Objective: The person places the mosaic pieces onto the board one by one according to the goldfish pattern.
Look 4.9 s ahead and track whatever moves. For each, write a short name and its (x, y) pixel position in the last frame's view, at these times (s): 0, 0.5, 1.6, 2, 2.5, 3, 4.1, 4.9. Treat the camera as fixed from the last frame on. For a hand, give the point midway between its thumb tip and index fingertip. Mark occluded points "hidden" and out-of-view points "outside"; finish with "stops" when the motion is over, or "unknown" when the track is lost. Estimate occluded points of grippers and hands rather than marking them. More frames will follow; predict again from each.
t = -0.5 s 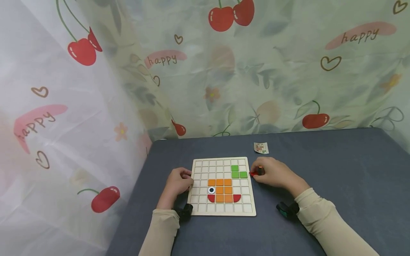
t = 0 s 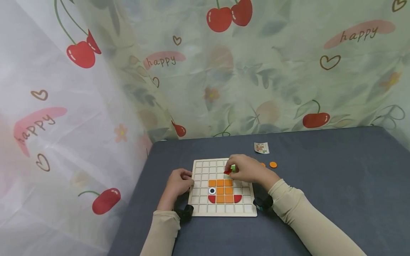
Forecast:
red quarter-circle mosaic piece: (227, 172) (212, 176) stops
orange round mosaic piece: (274, 164) (274, 164) (274, 164) (274, 164) (274, 164) (274, 164) (272, 166) (230, 172)
right hand: (227, 173) (213, 176) (211, 178) (215, 175) (242, 166) (264, 163) (268, 166) (229, 173)

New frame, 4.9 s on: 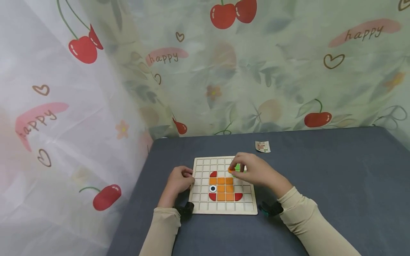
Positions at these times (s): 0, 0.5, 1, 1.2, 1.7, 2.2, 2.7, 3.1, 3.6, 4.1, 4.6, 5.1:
orange round mosaic piece: (231, 171) (206, 192) (204, 197) stops
orange round mosaic piece: (263, 164) (263, 164) (263, 164) (263, 164) (263, 164) (263, 164) (263, 164) (263, 164) (264, 163) (239, 162) (208, 184) (199, 189)
right hand: (230, 172) (205, 191) (203, 195) (204, 196) (216, 181) (252, 158) (259, 160) (259, 163) (260, 161) (237, 162) (207, 183) (199, 187)

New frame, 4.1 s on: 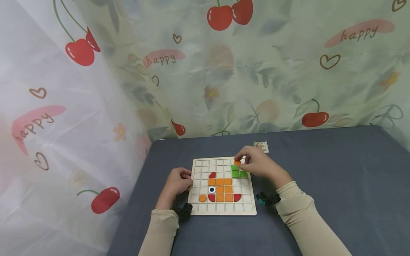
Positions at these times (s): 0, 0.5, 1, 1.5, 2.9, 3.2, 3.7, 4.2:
orange round mosaic piece: (238, 163) (206, 185) (198, 190) stops
right hand: (236, 163) (206, 184) (198, 189) (196, 189) (246, 163) (251, 164) stops

